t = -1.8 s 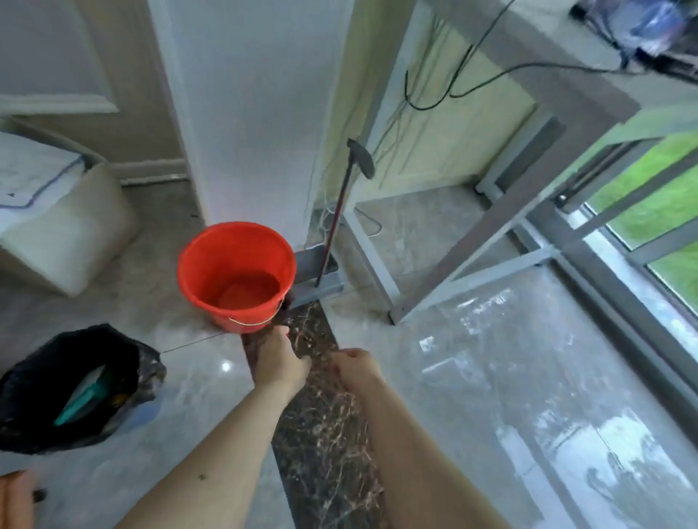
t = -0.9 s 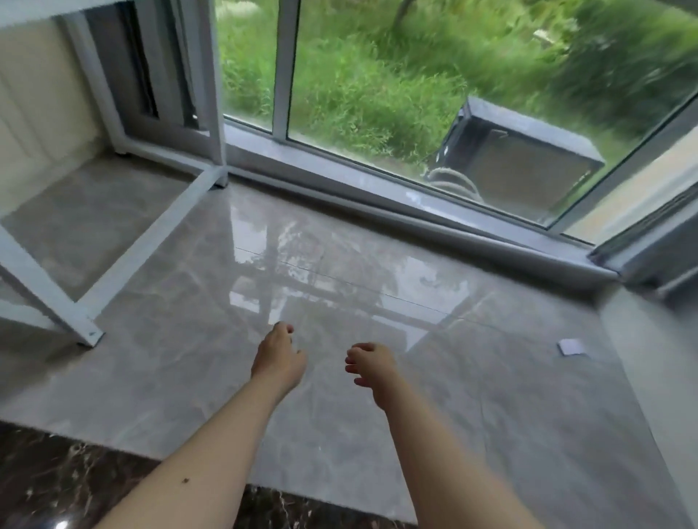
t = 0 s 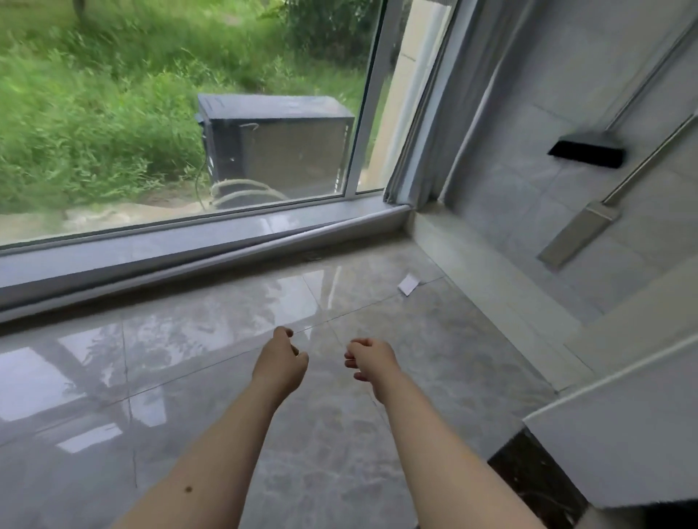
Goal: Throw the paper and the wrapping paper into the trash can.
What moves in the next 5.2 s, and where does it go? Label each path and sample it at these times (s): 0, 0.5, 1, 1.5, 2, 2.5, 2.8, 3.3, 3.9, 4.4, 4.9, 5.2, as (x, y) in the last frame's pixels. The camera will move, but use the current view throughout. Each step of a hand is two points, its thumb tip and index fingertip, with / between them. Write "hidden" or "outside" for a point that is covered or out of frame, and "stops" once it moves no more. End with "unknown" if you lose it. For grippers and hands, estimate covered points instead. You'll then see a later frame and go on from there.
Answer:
white patterned paper sheet: (409, 285) (409, 285) (409, 285) (409, 285) (409, 285) (409, 285) (409, 285) (409, 285) (400, 279) (363, 259) (335, 256) (331, 255)
left hand: (300, 350)/(289, 332) (419, 255)/(409, 243) (445, 207)/(435, 199) (434, 195)/(425, 192) (429, 208)/(423, 208) (412, 243)/(408, 244) (405, 261)/(401, 261) (398, 285)/(394, 285) (388, 279)/(391, 280) (351, 267)/(351, 265) (318, 258)/(314, 255) (313, 260)/(308, 261)
right hand: (352, 350)/(346, 346) (455, 255)/(449, 253) (475, 210)/(473, 205) (458, 197)/(456, 192) (449, 209)/(448, 204) (428, 243)/(425, 242) (420, 261)/(417, 261) (406, 288)/(405, 290) (398, 285)/(404, 287) (364, 269)/(362, 266) (339, 265)/(336, 264) (337, 264)/(333, 262)

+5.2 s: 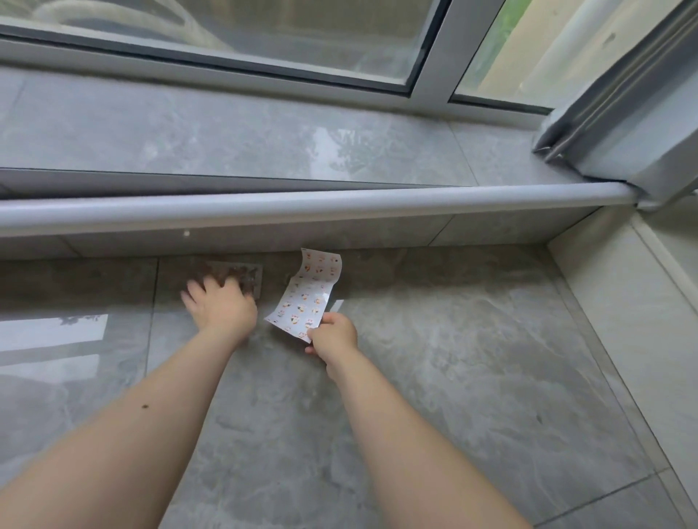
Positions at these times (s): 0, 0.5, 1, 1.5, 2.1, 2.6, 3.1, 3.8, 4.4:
white patterned paper sheet: (306, 296) (324, 314) (367, 330) (438, 305) hidden hidden hidden hidden hidden
silver foil blister pack: (233, 279) (265, 317) (313, 332) (357, 332) hidden hidden hidden hidden hidden
left hand: (242, 293)/(229, 287) (276, 335)/(234, 304) (310, 330)/(301, 325) (359, 317)/(349, 326) unknown
right hand: (315, 337)/(308, 320) (334, 357)/(327, 341) (378, 373)/(369, 356) (462, 378)/(441, 355) unknown

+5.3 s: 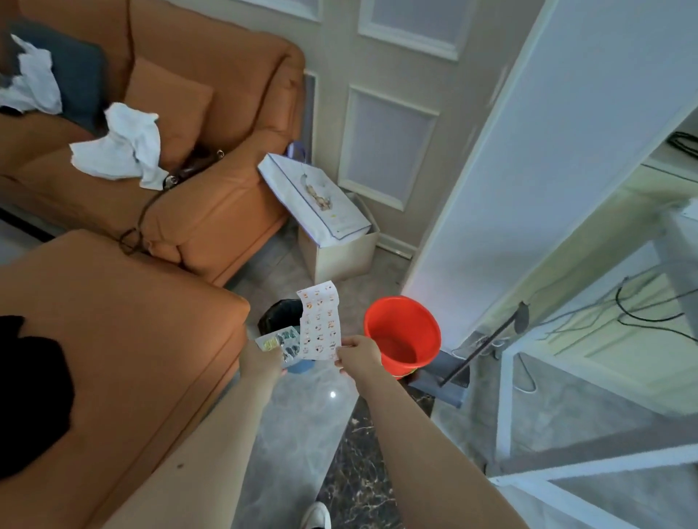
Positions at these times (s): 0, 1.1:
white patterned paper sheet: (318, 321) (299, 317)
silver foil blister pack: (279, 346) (289, 325)
left hand: (278, 351)/(273, 342) (282, 323)/(280, 326)
right hand: (343, 354)/(334, 347) (313, 328)/(315, 328)

